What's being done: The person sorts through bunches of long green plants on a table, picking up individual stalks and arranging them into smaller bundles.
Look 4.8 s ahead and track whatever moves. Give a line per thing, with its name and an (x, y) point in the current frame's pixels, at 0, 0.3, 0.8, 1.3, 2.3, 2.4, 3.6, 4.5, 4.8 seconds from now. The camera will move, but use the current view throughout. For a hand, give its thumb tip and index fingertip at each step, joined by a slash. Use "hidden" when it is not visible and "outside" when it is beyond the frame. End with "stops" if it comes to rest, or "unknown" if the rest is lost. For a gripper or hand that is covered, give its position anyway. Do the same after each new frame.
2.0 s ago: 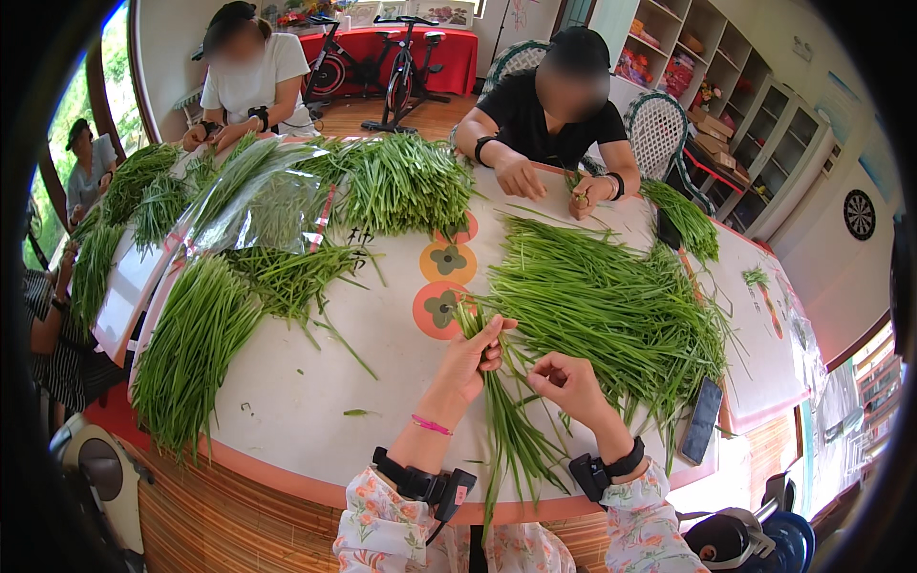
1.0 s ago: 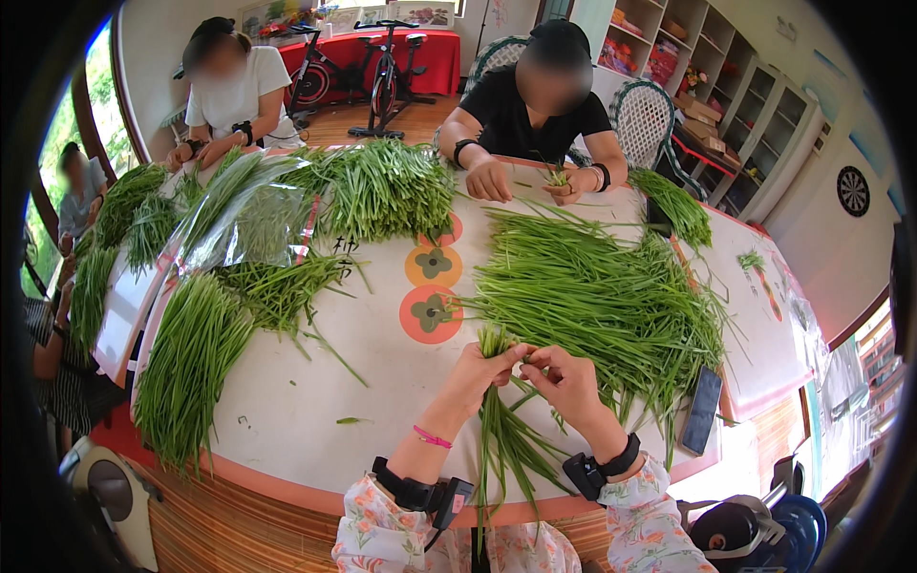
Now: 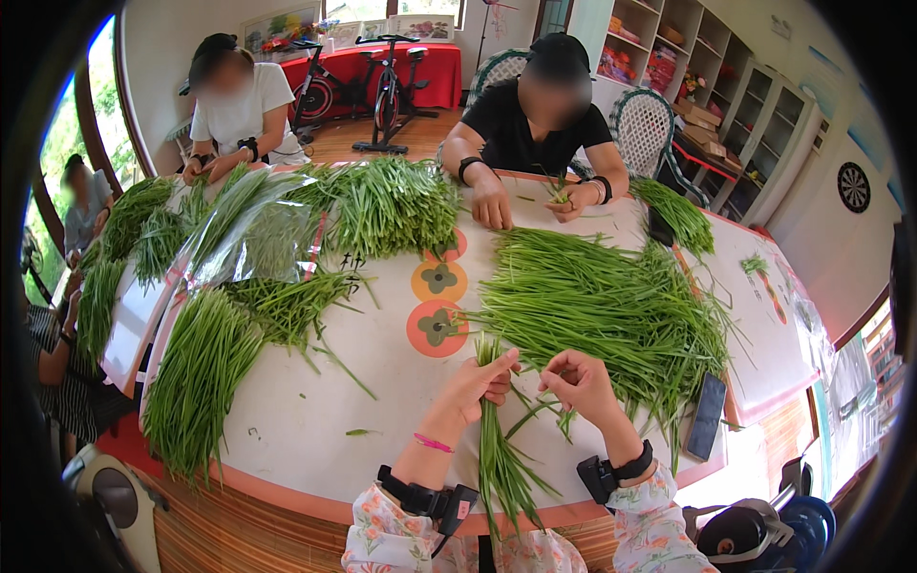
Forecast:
thick bunch of green chives: (494, 437) (494, 437) (496, 413) (499, 415) (506, 412) (506, 412) (509, 429) (489, 425) (497, 425)
left hand: (516, 352)/(511, 367) (509, 350)/(510, 362) (472, 330)/(482, 339) (479, 336)/(483, 333) (472, 327)/(485, 339) (473, 326)/(486, 339) (517, 352)/(519, 354) (463, 331)/(477, 337) (500, 345)/(506, 343)
right hand: (544, 374)/(546, 376) (529, 411)/(532, 409) (540, 393)/(542, 393) (558, 370)/(562, 364) (553, 366)/(558, 360) (555, 366)/(560, 360) (536, 385)/(540, 379) (556, 368)/(561, 363) (559, 359)/(562, 354)

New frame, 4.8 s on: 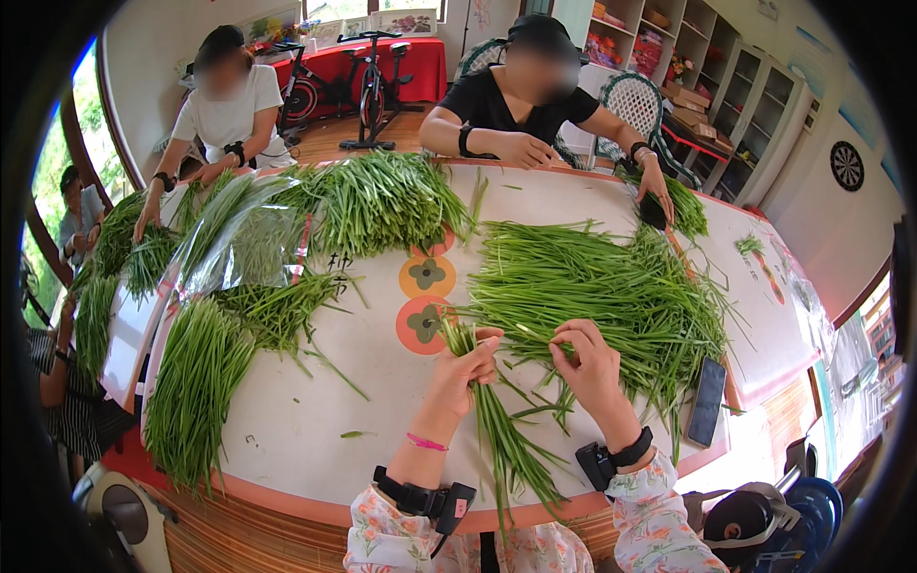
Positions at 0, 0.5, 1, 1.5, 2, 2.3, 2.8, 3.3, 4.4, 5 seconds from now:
thick bunch of green chives: (494, 420) (500, 407) (498, 417) (499, 425) (501, 411) (498, 417) (498, 409) (502, 412) (504, 404) (498, 412)
left hand: (494, 339)/(500, 336) (471, 322)/(487, 334) (486, 332)/(491, 336) (508, 344)/(514, 350) (488, 333)/(499, 342) (516, 353)/(515, 346) (483, 329)/(496, 338) (488, 334)/(499, 347) (474, 327)/(483, 335) (493, 340)/(492, 342)
right hand: (556, 350)/(558, 344) (536, 366)/(544, 368) (553, 362)/(560, 357) (533, 373)/(535, 364) (548, 359)/(550, 351) (542, 357)/(546, 349) (537, 360)/(537, 357) (533, 364)/(542, 351) (546, 360)/(547, 355) (548, 351)/(551, 347)

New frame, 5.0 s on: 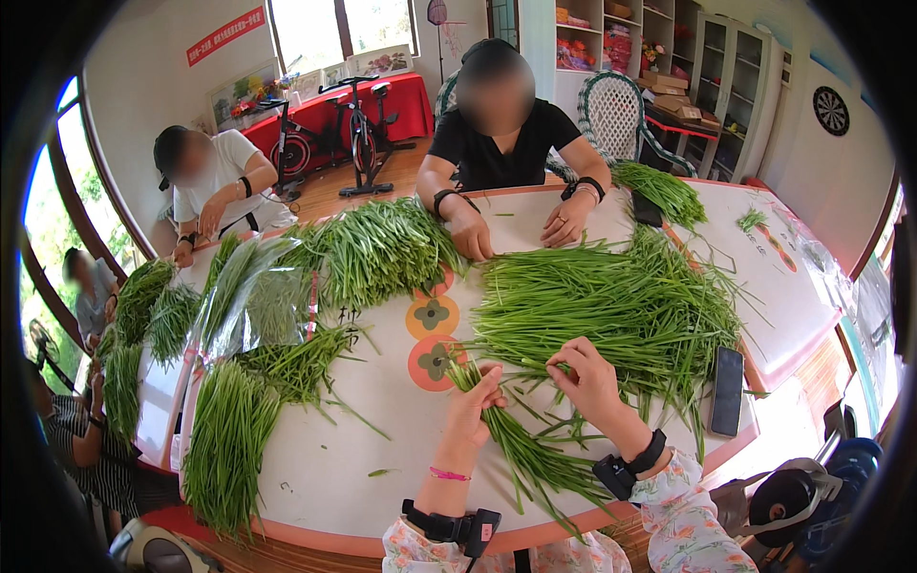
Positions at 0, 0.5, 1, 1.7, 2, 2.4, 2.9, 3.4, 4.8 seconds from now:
left hand: (499, 369)/(499, 371) (484, 359)/(495, 372) (495, 368)/(497, 369) (502, 370)/(494, 372) (487, 363)/(486, 361) (473, 359)/(482, 363) (478, 363)/(488, 372) stops
right hand: (554, 371)/(557, 367) (551, 381)/(554, 375) (551, 376)/(555, 368) (542, 385)/(547, 381) (547, 373)/(551, 373) (540, 386)/(540, 386) (565, 378)/(571, 370) (561, 404)/(564, 398) (535, 402)/(544, 395)

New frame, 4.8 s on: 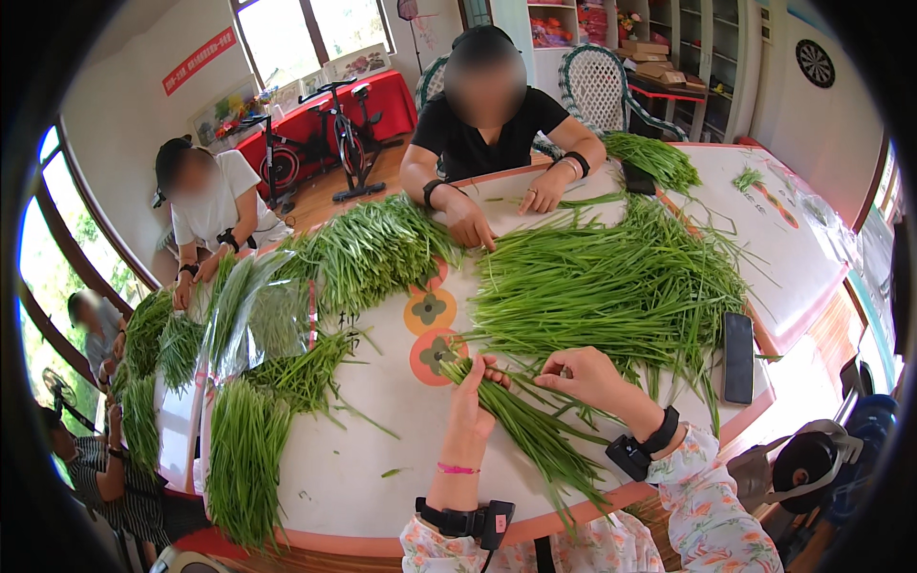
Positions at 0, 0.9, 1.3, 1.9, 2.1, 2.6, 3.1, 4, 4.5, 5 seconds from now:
thick bunch of green chives: (516, 418) (515, 433) (518, 441) (518, 442) (518, 443) (483, 413) (331, 465) (231, 456) (228, 450) hidden
left hand: (481, 353)/(492, 359) (493, 360)/(488, 370) (504, 364)/(510, 365) (513, 367)/(507, 373) (515, 367)/(509, 374) (404, 355)/(410, 358) (260, 410)/(272, 421) (251, 396)/(214, 385) (234, 393)/(207, 389) (396, 374)/(408, 357)
right hand: (540, 387)/(549, 379) (554, 399)/(552, 391) (557, 413)/(551, 409) (559, 437)/(559, 432) (557, 440)/(556, 434) (558, 352)/(545, 371) (558, 349)/(550, 372) (552, 378)/(547, 391) (549, 377)/(544, 383) (565, 352)/(570, 344)

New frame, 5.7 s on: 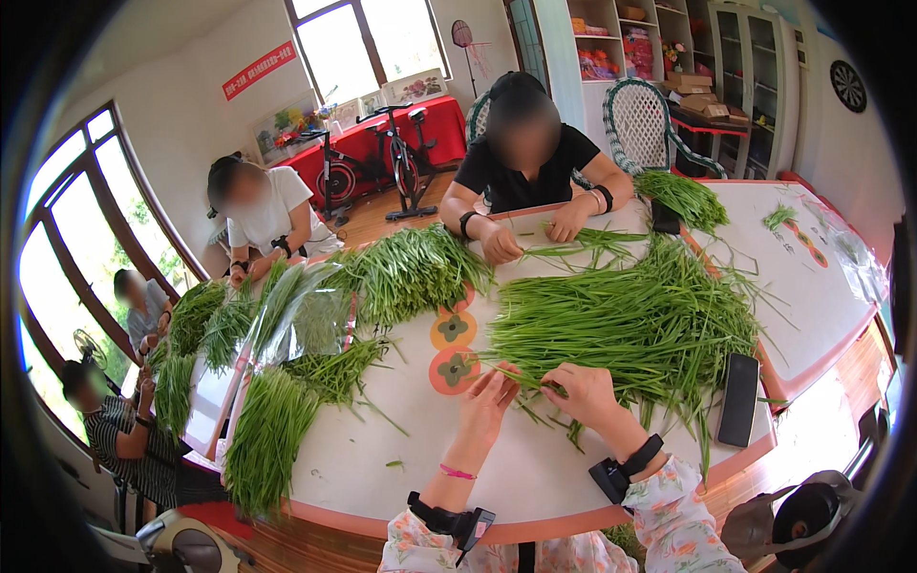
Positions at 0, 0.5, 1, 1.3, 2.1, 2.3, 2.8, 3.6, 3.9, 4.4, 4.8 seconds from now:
thin bunch of green chives: (527, 382) (494, 439) (494, 448) (495, 444) (498, 439) (496, 439) (493, 425) (497, 442) stops
left hand: (497, 374)/(503, 366) (468, 372)/(476, 374) (503, 380)/(508, 377) (499, 378)/(503, 374) (471, 372)/(482, 381) (484, 375)/(493, 378) (458, 368)/(470, 376) (481, 375)/(485, 376) (486, 377)/(489, 377) stops
right hand: (545, 391)/(550, 382) (556, 380)/(565, 372) (548, 392)/(550, 386) (543, 397)/(544, 392) (564, 386)/(568, 380) (556, 386)/(559, 380) (544, 403)/(548, 396) (559, 386)/(560, 374) (564, 390)/(556, 370) (559, 396)/(556, 383) (549, 388)/(551, 379)

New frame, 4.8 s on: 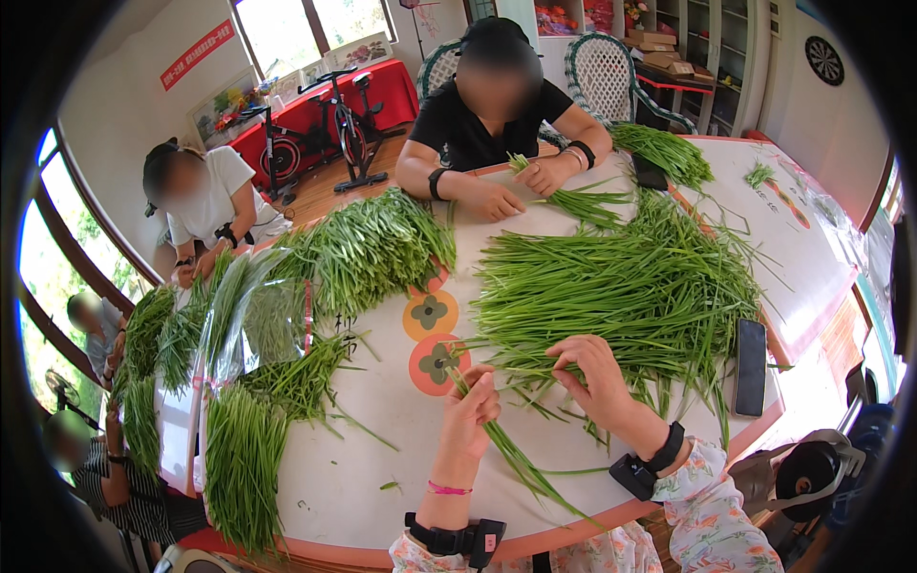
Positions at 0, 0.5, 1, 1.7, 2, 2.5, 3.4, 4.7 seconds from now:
left hand: (488, 375)/(493, 368) (463, 367)/(478, 368) (480, 373)/(488, 368) (440, 367)/(459, 378) (456, 367)/(468, 377) (469, 367)/(479, 375) (490, 374)/(493, 374) (471, 369)/(489, 366)

